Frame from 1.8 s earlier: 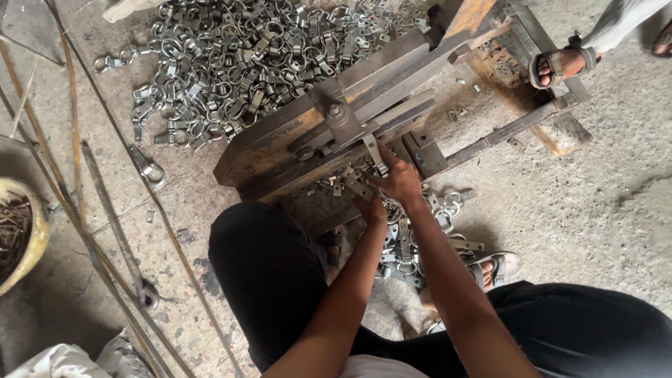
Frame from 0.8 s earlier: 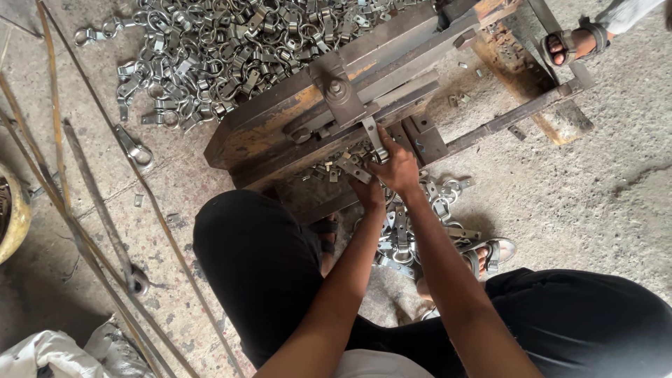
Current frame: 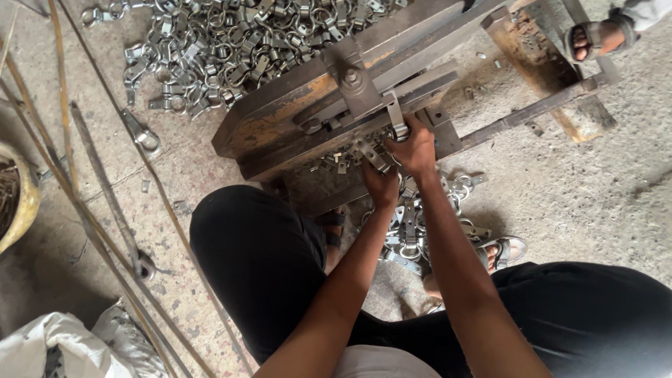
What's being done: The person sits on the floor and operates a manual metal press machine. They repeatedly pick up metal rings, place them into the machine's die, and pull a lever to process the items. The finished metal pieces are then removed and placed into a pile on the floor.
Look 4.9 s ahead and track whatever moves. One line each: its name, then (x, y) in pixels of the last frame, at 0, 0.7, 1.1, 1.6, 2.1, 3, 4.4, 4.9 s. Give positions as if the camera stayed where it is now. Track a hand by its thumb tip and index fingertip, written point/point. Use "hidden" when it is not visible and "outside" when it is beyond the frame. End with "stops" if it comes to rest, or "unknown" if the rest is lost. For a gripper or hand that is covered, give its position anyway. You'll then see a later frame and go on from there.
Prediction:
metal strap with ring: (397, 119) (390, 123) (391, 121) (429, 146) hidden hidden hidden hidden
metal strap with ring: (375, 158) (373, 161) (375, 162) (368, 160) (410, 140) (393, 127) (427, 111) (406, 109)
left hand: (394, 156)/(374, 145) (395, 160)/(374, 148) (398, 164)/(377, 150) (391, 168)/(363, 154) (425, 166)/(411, 139) (399, 148)/(397, 134) (423, 247)/(401, 210) (412, 216)/(402, 204)
right hand: (385, 139)/(397, 119) (378, 139)/(391, 115) (381, 137)/(395, 107) (426, 131)/(433, 128) (478, 90)/(487, 75) (389, 140)/(399, 110) (419, 132)/(435, 119) (399, 124)/(411, 112)

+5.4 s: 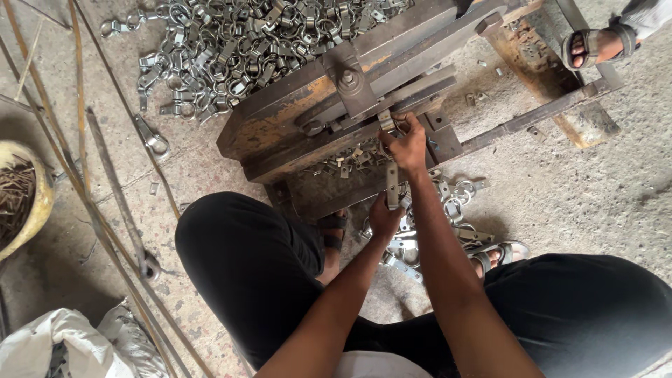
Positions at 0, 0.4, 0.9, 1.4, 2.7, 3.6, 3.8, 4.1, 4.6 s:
metal strap with ring: (387, 123) (388, 122) (390, 121) (438, 156) hidden hidden hidden hidden hidden
metal strap with ring: (393, 189) (376, 174) (377, 171) (378, 170) (398, 134) (399, 133) (398, 132) (410, 122) (408, 110)
metal strap with ring: hidden hidden hidden hidden hidden hidden (406, 207) (390, 201) (396, 208)
left hand: (403, 207)/(395, 198) (394, 191)/(385, 184) (397, 185)/(385, 176) (400, 184)/(388, 172) (381, 152)/(385, 146) (415, 226)/(409, 210) (420, 231)/(412, 206) (394, 185)/(394, 188) (403, 191)/(406, 196)
right hand: (378, 133)/(393, 117) (378, 130)/(393, 115) (377, 135)/(404, 109) (446, 134)/(447, 131) (394, 148)/(404, 119) (385, 158)/(401, 118) (385, 155)/(402, 118) (404, 148)/(421, 126) (395, 128)/(413, 109)

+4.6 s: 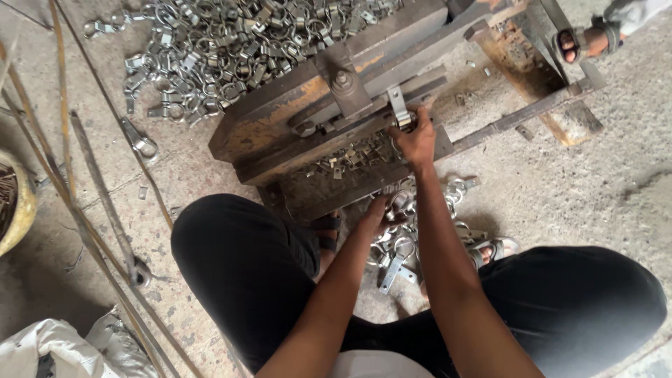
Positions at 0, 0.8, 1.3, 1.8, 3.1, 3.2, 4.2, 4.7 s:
metal strap with ring: (400, 110) (384, 124) (384, 124) hidden hidden hidden hidden hidden
metal strap with ring: (390, 208) (391, 185) (380, 175) (402, 158) (388, 136) (388, 134) (390, 130) (426, 110)
left hand: (396, 190)/(399, 195) (399, 206)/(385, 179) (398, 184)/(381, 169) (416, 184)/(408, 170) (383, 159)/(383, 143) (374, 160)/(374, 150) (384, 250)/(379, 244) (389, 242)/(389, 243)
right hand: (388, 128)/(404, 109) (376, 139)/(386, 116) (375, 136)/(385, 113) (559, 146)/(546, 139) (386, 149)/(397, 125) (385, 149)/(397, 126) (376, 158)/(389, 119) (414, 138)/(430, 122)

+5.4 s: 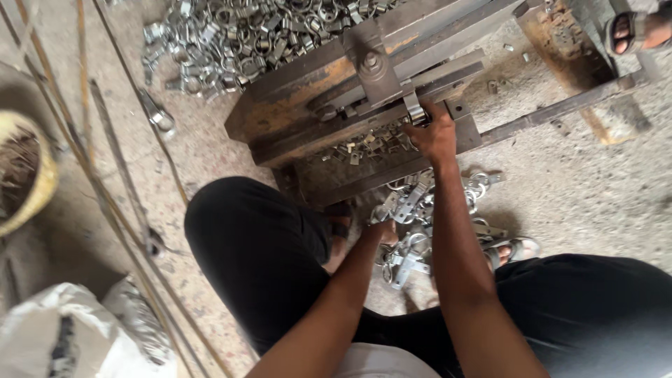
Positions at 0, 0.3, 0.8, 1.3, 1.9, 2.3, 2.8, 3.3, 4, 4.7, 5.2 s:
metal strap with ring: hidden hidden hidden (383, 209) (404, 165) (390, 157) (393, 151) (419, 141) (442, 130) (411, 125) (411, 123)
left hand: (402, 241)/(398, 245) (404, 249)/(398, 252) (409, 240)/(400, 241) (393, 235)/(380, 235) (394, 175)/(393, 166) (389, 164)/(387, 161) (405, 163)/(399, 152) (425, 164)/(418, 151) (426, 170)/(432, 161) (411, 216)/(397, 187) (409, 219)/(401, 193)
right hand: (405, 126)/(421, 99) (402, 129)/(422, 99) (403, 126)/(419, 99) (403, 120)/(417, 92) (404, 119)/(417, 94) (404, 121)/(423, 96) (417, 131)/(433, 108) (619, 106)/(604, 78) (433, 141)/(433, 130) (400, 133)/(422, 114) (403, 134)/(424, 110)

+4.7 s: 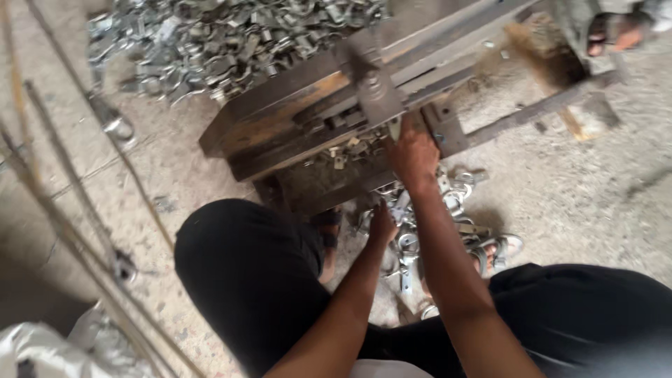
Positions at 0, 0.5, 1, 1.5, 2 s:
metal strap with ring: (396, 128) (396, 125) (395, 124) (436, 113) (435, 101)
metal strap with ring: hidden hidden (397, 201) (397, 188) (395, 182)
left hand: (396, 216)/(381, 187) (394, 219)/(385, 193) (401, 206)/(390, 194) (402, 188)/(391, 182) (402, 174)/(396, 172)
right hand: (385, 137)/(407, 116) (388, 137)/(408, 111) (382, 156)/(407, 107) (416, 137)/(444, 110) (417, 126)/(442, 100)

